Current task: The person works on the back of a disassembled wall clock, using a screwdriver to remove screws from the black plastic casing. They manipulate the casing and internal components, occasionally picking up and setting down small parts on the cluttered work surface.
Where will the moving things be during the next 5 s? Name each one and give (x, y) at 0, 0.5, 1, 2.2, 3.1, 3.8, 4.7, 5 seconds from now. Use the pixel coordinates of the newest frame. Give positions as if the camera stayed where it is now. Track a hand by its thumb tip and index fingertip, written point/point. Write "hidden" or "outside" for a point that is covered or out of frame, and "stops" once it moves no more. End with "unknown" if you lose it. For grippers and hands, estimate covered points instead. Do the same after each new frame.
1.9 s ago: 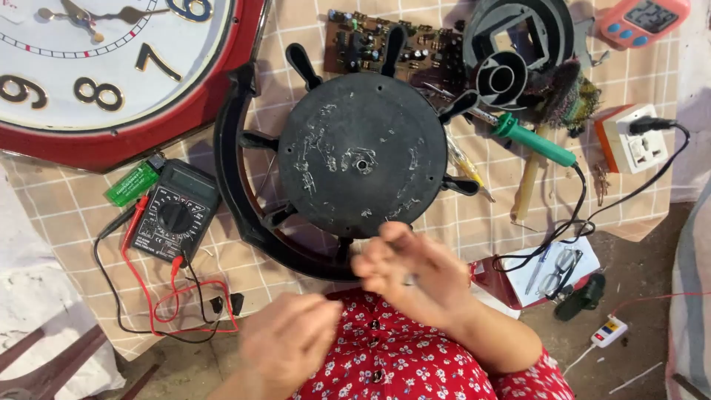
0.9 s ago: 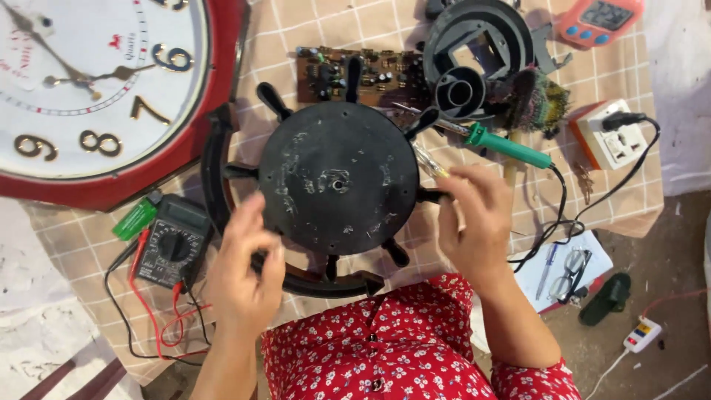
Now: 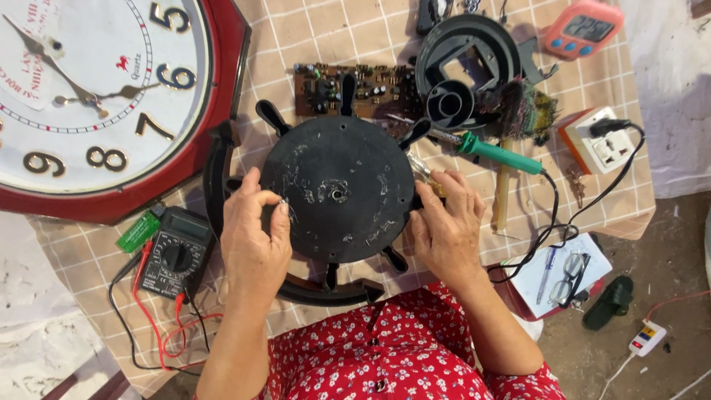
small silver screw: (283, 201) hidden hidden (294, 297) (270, 236) (275, 240) (280, 245) (269, 230)
left hand: (281, 205)/(276, 202) (294, 261)/(293, 259) (329, 313)/(331, 316) (291, 300)/(297, 298) (263, 240)/(265, 237) (268, 244)/(269, 244) (273, 247)/(274, 247) (266, 234)/(264, 229)
right hand: (412, 209)/(417, 184) (430, 222)/(420, 205) (344, 298)/(343, 308) (329, 122)/(323, 113) (428, 227)/(416, 203) (423, 228)/(416, 198) (421, 221)/(415, 187) (418, 223)/(415, 184)

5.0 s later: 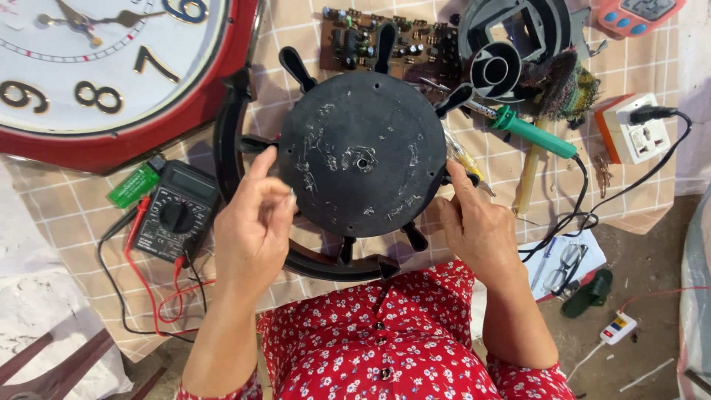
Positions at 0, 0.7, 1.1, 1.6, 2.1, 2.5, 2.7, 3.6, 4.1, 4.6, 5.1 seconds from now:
black ship-wheel clock casing: (359, 162) (357, 164) (359, 167) (359, 167) (359, 167) (359, 167) (359, 167) (359, 169) (366, 136) stops
small silver screw: (292, 193) (311, 148) (331, 206) (357, 280) hidden hidden hidden hidden hidden hidden hidden
left hand: (288, 198)/(286, 193) (309, 147)/(301, 148) (317, 226)/(315, 234) (355, 276)/(357, 278) (353, 257)/(350, 250) (360, 232)/(358, 232) (357, 253)/(354, 252) (325, 312)/(322, 313) (342, 279)/(339, 267) (334, 252)/(339, 239) (320, 268)/(319, 261)
right hand: (446, 199)/(449, 158) (442, 201)/(447, 156) (463, 218)/(453, 186) (358, 271)/(364, 270) (404, 252)/(395, 251) (436, 230)/(431, 216) (447, 239)/(439, 238) (388, 277)/(381, 267) (400, 267)/(390, 245) (395, 271)/(386, 248) (396, 264)/(395, 245)

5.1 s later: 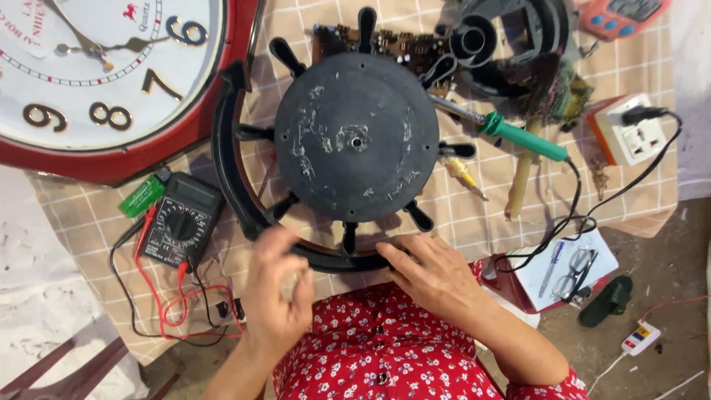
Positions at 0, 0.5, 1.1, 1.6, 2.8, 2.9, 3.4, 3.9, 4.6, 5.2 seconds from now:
left hand: (306, 267)/(306, 260) (278, 164)/(275, 161) (286, 145)/(282, 142) (285, 142)/(282, 139) (284, 144)/(280, 144) (284, 144)/(278, 145) (283, 145)/(279, 145) (284, 146)/(278, 144) (288, 151)/(281, 149) (287, 151)/(281, 151)
right hand: (387, 264)/(383, 246) (421, 191)/(445, 147) (412, 194)/(438, 143) (410, 194)/(438, 138) (340, 213)/(348, 203) (342, 215)/(345, 205) (420, 155)/(425, 123) (429, 150)/(437, 119) (429, 164)/(435, 134) (436, 163)/(438, 134)

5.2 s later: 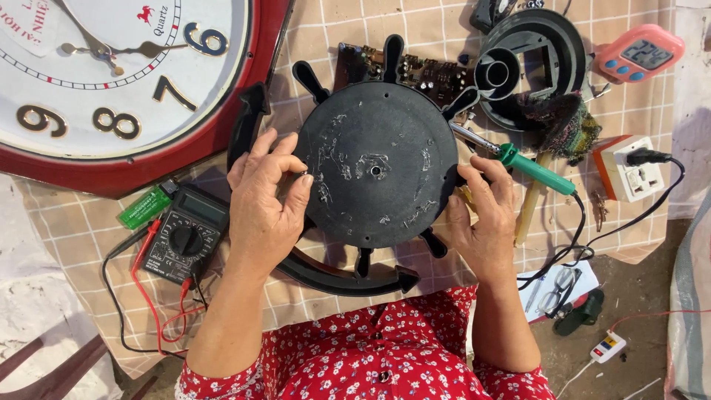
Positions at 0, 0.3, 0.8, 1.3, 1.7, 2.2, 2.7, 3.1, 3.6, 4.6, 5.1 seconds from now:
left hand: (309, 177)/(303, 176) (309, 175)/(304, 174) (307, 175)/(302, 172) (307, 174)/(300, 172) (310, 176)/(303, 173) (311, 176)/(304, 174) (311, 177)/(304, 175) (336, 221)/(334, 217) (375, 240)/(371, 240) (375, 242)/(372, 240) (317, 262)/(313, 257)
right hand: (454, 193)/(459, 166) (452, 194)/(459, 166) (428, 223)/(463, 174) (377, 245)/(381, 242) (376, 242)/(379, 242) (375, 242)/(380, 241) (376, 243)/(378, 242) (468, 225)/(463, 219) (477, 233)/(469, 233) (514, 218)/(509, 214) (473, 200)/(489, 200)

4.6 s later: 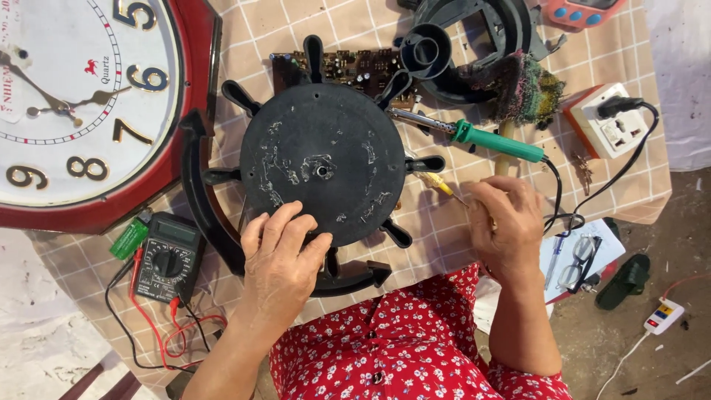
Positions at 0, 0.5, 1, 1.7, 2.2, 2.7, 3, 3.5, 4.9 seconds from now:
clear and yellow screwdriver: (434, 180) (433, 178) (502, 246) (343, 262) (337, 272) (340, 274) (306, 289) (318, 292) (295, 281)
left hand: (327, 239)/(324, 238) (270, 266)/(265, 262) (282, 298)/(279, 283) (283, 319)/(300, 310) (229, 325)/(241, 307) (246, 310)/(250, 296) (271, 322)/(260, 299) (289, 291)/(302, 269) (291, 323)/(297, 312)
right hand: (475, 194)/(469, 191) (433, 181)/(447, 179) (483, 262)/(475, 232) (343, 258)/(331, 255) (335, 270)/(324, 269) (339, 270)/(330, 270) (321, 278)/(321, 264) (304, 286)/(314, 261) (308, 274)/(291, 262)

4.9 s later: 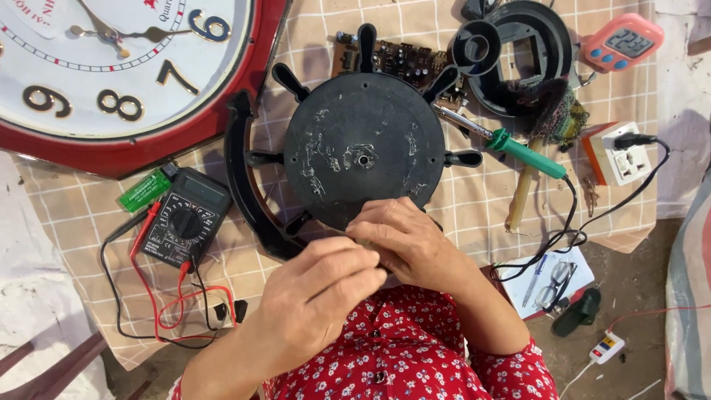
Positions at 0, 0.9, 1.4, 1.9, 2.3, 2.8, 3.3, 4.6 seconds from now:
clear and yellow screwdriver: (364, 246) (369, 263) (378, 258) (374, 260) (364, 255) (368, 251) (363, 256) (376, 247)
left hand: (373, 281)/(381, 270) (363, 306)/(373, 300) (374, 321)/(382, 319) (376, 312)/(382, 301) (352, 294)/(361, 284) (371, 299)/(368, 275) (363, 303)/(361, 280) (368, 273)/(375, 270)
right hand: (367, 244)/(349, 231) (359, 274)/(371, 246) (374, 260)/(367, 249) (373, 256)/(376, 250) (472, 219)/(465, 212) (466, 214)/(456, 208) stops

